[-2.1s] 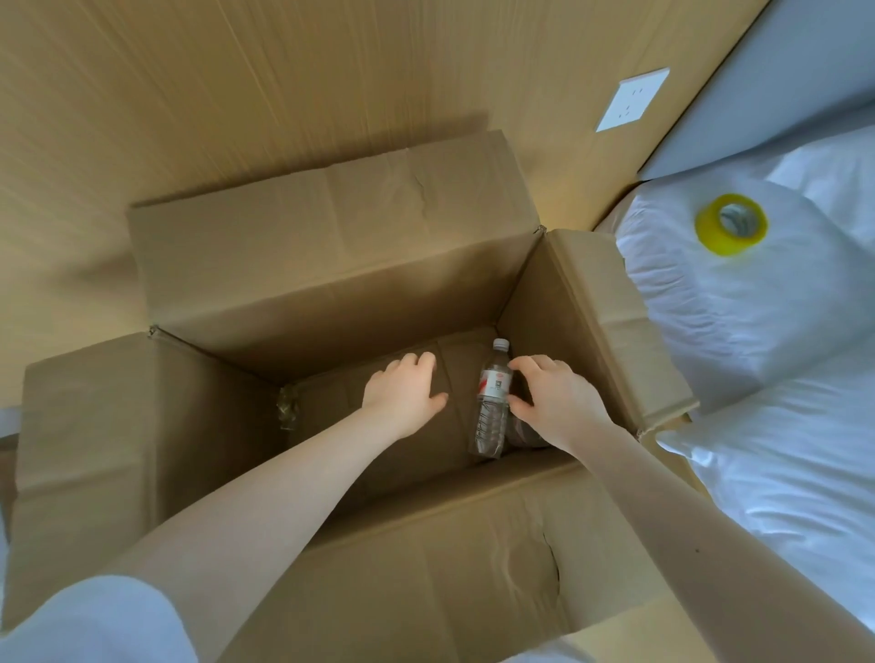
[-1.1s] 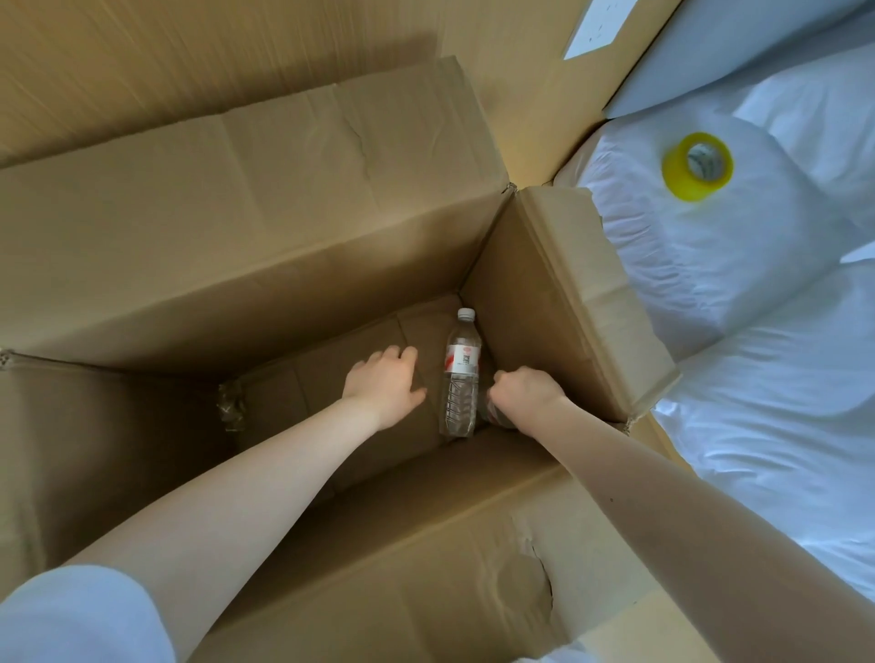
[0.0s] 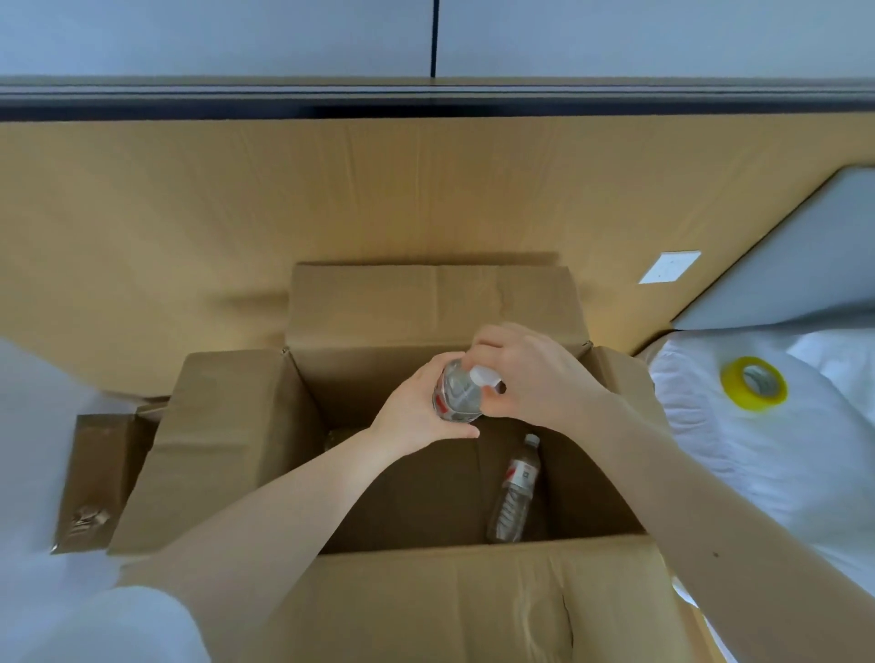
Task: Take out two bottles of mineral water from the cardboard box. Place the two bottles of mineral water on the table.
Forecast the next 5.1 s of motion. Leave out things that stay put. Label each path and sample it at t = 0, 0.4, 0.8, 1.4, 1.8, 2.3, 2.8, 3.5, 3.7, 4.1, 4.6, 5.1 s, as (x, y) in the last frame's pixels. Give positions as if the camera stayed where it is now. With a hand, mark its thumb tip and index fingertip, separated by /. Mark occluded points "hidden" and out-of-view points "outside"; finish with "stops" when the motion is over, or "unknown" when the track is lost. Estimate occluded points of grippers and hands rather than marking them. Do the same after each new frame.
clear water bottle with white cap and red-white label: (459, 392) (411, 429) (415, 458) (413, 474) (408, 477) (410, 465) (423, 428) (635, 444) outside hidden hidden hidden
clear water bottle with white cap and red-white label: (515, 491) (515, 491) (515, 491) (516, 481) (517, 485) (512, 461) (532, 426) (848, 571) outside hidden hidden hidden
left hand: (483, 426)/(465, 357) (435, 438)/(412, 399) (437, 464)/(419, 431) (432, 475)/(412, 437) (426, 477)/(410, 446) (431, 470)/(418, 431) (453, 440)/(428, 402) (667, 435)/(648, 394) outside unknown
right hand: (477, 384)/(459, 361) (460, 390)/(461, 356) (493, 444)/(504, 424) (496, 488)/(538, 475) (497, 490)/(541, 481) (493, 471)/(533, 454) (506, 438)/(554, 411) (735, 554)/outside outside unknown

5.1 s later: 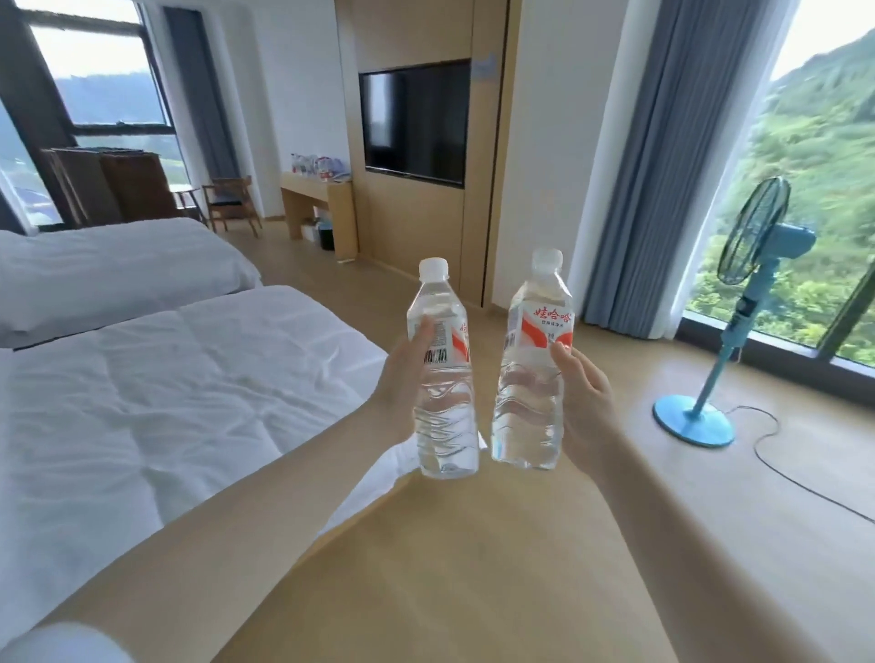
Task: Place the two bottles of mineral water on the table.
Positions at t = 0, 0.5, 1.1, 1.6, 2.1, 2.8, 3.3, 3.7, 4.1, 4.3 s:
clear water bottle with white cap and red-white label: (442, 372) (508, 303) (522, 278) (535, 257) (521, 253) (477, 219) (447, 214) (432, 205) (409, 204) (394, 200)
clear water bottle with white cap and red-white label: (535, 362) (579, 296) (572, 257) (578, 238) (557, 233) (503, 201) (467, 199) (449, 193) (426, 192) (410, 187)
left hand: (433, 317)/(456, 341) (505, 268)/(521, 287) (520, 251)/(532, 270) (532, 235)/(539, 250) (518, 234)/(521, 247) (473, 202)/(477, 214) (441, 200)/(445, 210) (425, 194)/(430, 201) (403, 193)/(407, 200) (388, 189)/(393, 195)
right hand: (548, 344)/(523, 352) (592, 276)/(578, 285) (580, 242)/(572, 248) (583, 226)/(575, 233) (559, 222)/(553, 229) (505, 189)/(499, 201) (467, 191)/(464, 199) (448, 186)/(444, 193) (426, 185)/(422, 192) (409, 180)/(406, 187)

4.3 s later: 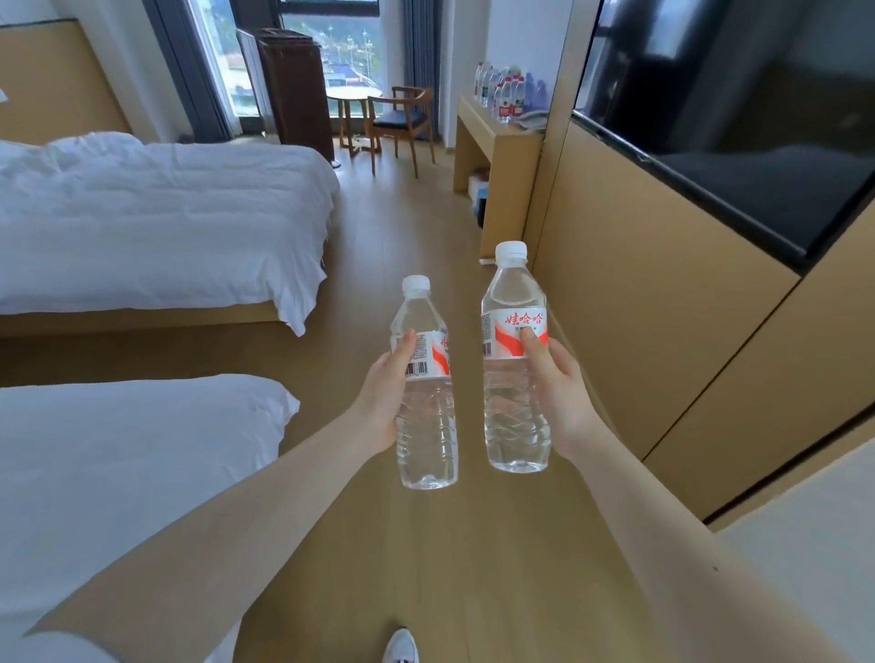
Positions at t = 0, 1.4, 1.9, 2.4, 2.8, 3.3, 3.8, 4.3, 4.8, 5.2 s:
clear water bottle with white cap and red-white label: (422, 385) (384, 198) (392, 164) (384, 136) (386, 131) (388, 105) (401, 98) (413, 95) (425, 86) (443, 80)
clear water bottle with white cap and red-white label: (515, 360) (424, 172) (429, 148) (416, 120) (415, 117) (414, 95) (426, 92) (436, 89) (441, 78) (459, 71)
left hand: (414, 333)/(437, 355) (380, 167)/(386, 188) (392, 137)/(397, 156) (382, 116)/(391, 130) (385, 112)/(392, 125) (388, 87)/(393, 104) (402, 80)/(407, 97) (413, 80)/(418, 94) (426, 73)/(429, 85) (445, 68)/(446, 77)
right hand: (520, 330)/(505, 341) (421, 152)/(418, 164) (425, 130)/(426, 138) (412, 104)/(415, 114) (413, 102)/(415, 113) (413, 83)/(413, 91) (424, 79)/(425, 88) (435, 79)/(435, 85) (440, 68)/(440, 75) (458, 61)/(459, 68)

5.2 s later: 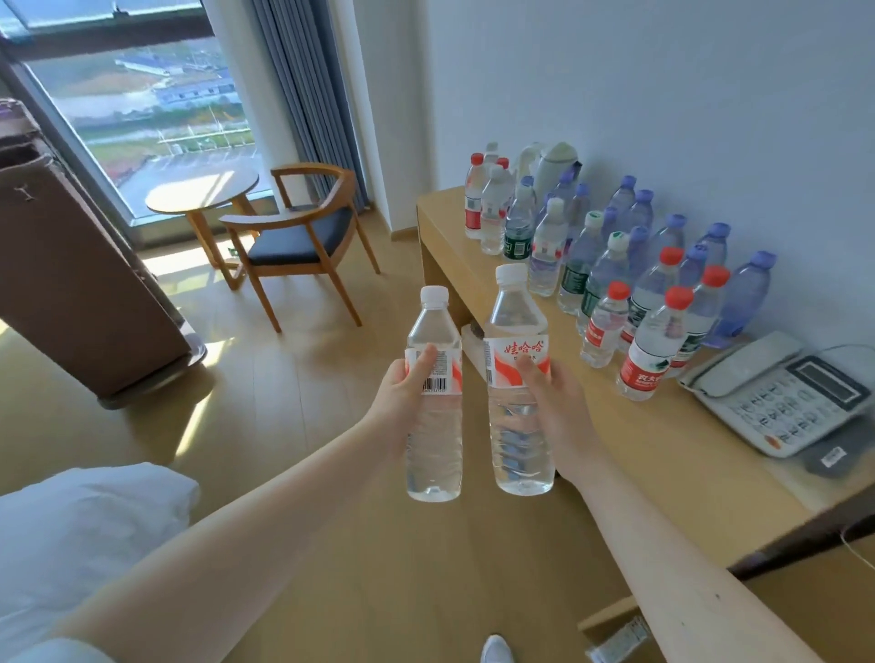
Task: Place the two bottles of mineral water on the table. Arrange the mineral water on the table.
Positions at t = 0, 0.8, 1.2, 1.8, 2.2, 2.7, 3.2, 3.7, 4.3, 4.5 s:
clear water bottle with white cap and red-white label: (433, 396) (594, 301) (650, 333) (738, 387) (737, 386) stops
clear water bottle with white cap and red-white label: (518, 383) (652, 305) (717, 353) (795, 425) (794, 424) (789, 429) (784, 431) (784, 431) (784, 431) hidden
left hand: (432, 344)/(438, 362) (620, 302)/(610, 282) (671, 346)/(665, 319) (754, 413)/(740, 376) (741, 416)/(737, 375) (738, 420)/(707, 375) (685, 396)/(672, 379) (508, 264)/(508, 255) (516, 175)/(516, 164) (536, 142)/(538, 131)
right hand: (517, 358)/(505, 352) (630, 303)/(676, 296) (686, 354)/(739, 343) (761, 417)/(816, 416) (757, 424)/(814, 419) (750, 434)/(809, 425) (706, 424)/(733, 432) (546, 293)/(569, 298) (548, 174)/(565, 176) (571, 150)/(584, 151)

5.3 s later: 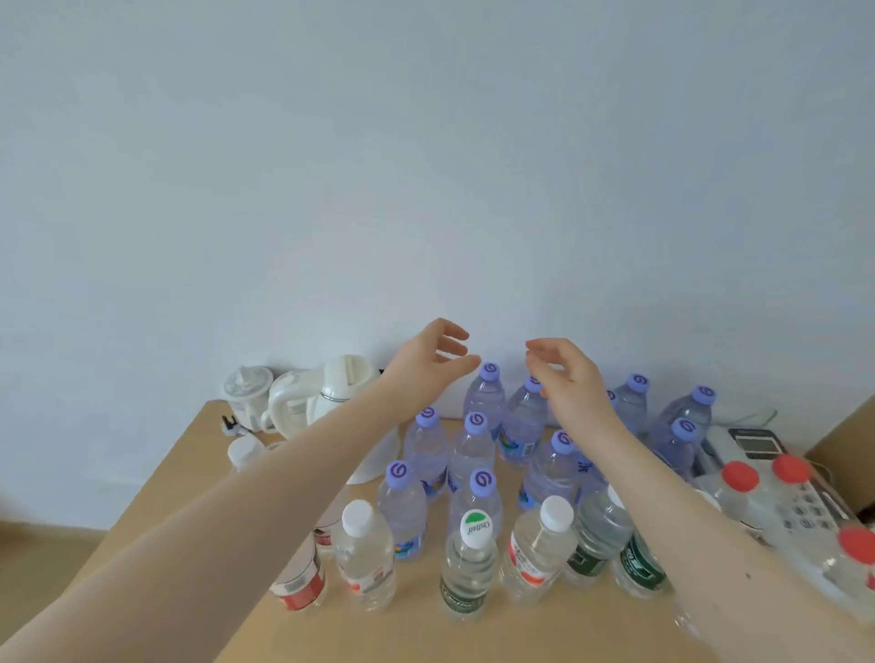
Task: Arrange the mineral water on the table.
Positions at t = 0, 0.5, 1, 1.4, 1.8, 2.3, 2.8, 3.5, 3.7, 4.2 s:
purple-tinted water bottle: (484, 399) (484, 399) (489, 408) (486, 406) (457, 405) (430, 400) (430, 401) (423, 398) (422, 395) (430, 393)
left hand: (476, 351)/(468, 335) (498, 350)/(492, 329) (492, 380)/(494, 369) (487, 378)/(490, 369) (459, 375)/(463, 371) (428, 371)/(435, 363) (424, 385)/(431, 370) (427, 378)/(423, 357) (423, 373)/(426, 355) (435, 369)/(435, 362)
right hand: (530, 356)/(525, 344) (537, 352)/(532, 336) (530, 383)/(520, 362) (521, 388)/(518, 365) (512, 385)/(511, 362) (511, 385)/(508, 365) (519, 406)/(520, 384) (523, 393)/(522, 385) (524, 394)/(522, 386) (503, 386)/(515, 380)

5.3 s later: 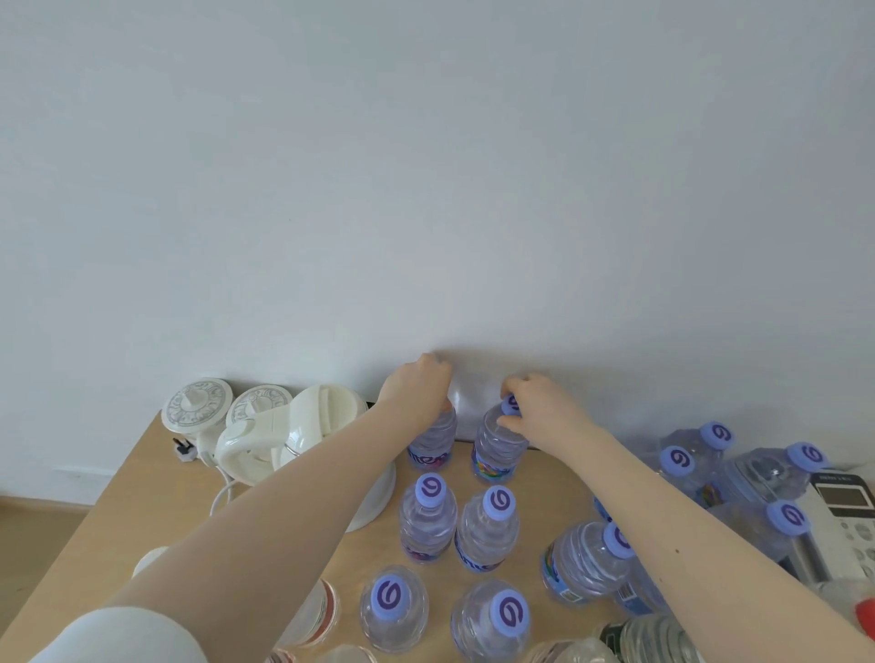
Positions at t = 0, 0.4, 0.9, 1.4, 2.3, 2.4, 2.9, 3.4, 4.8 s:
purple-tinted water bottle: (432, 431) (432, 431) (432, 431) (414, 430) (412, 413) stops
purple-tinted water bottle: (500, 439) (492, 434) (480, 436) (463, 433) (470, 423) stops
purple-tinted water bottle: (656, 477) (656, 477) (656, 477) (656, 477) (656, 477) (656, 477) (656, 477) (664, 493) (530, 446)
purple-tinted water bottle: (696, 455) (696, 455) (696, 455) (696, 455) (696, 455) (696, 455) (696, 455) (701, 467) (679, 469)
left hand: (436, 388)/(431, 378) (433, 390)/(429, 379) (430, 390)/(429, 381) (418, 389)/(410, 380) (551, 415)/(538, 386) (586, 424)/(571, 388) (703, 440)/(677, 408) (693, 461)/(665, 435) (534, 410)/(533, 399)
right hand: (500, 415)/(506, 397) (511, 407)/(487, 392) (496, 410)/(483, 391) (479, 404)/(463, 386) (598, 433)/(599, 408) (634, 440)/(634, 417) (755, 430)/(742, 408) (703, 433)/(691, 405) (691, 434)/(682, 421)

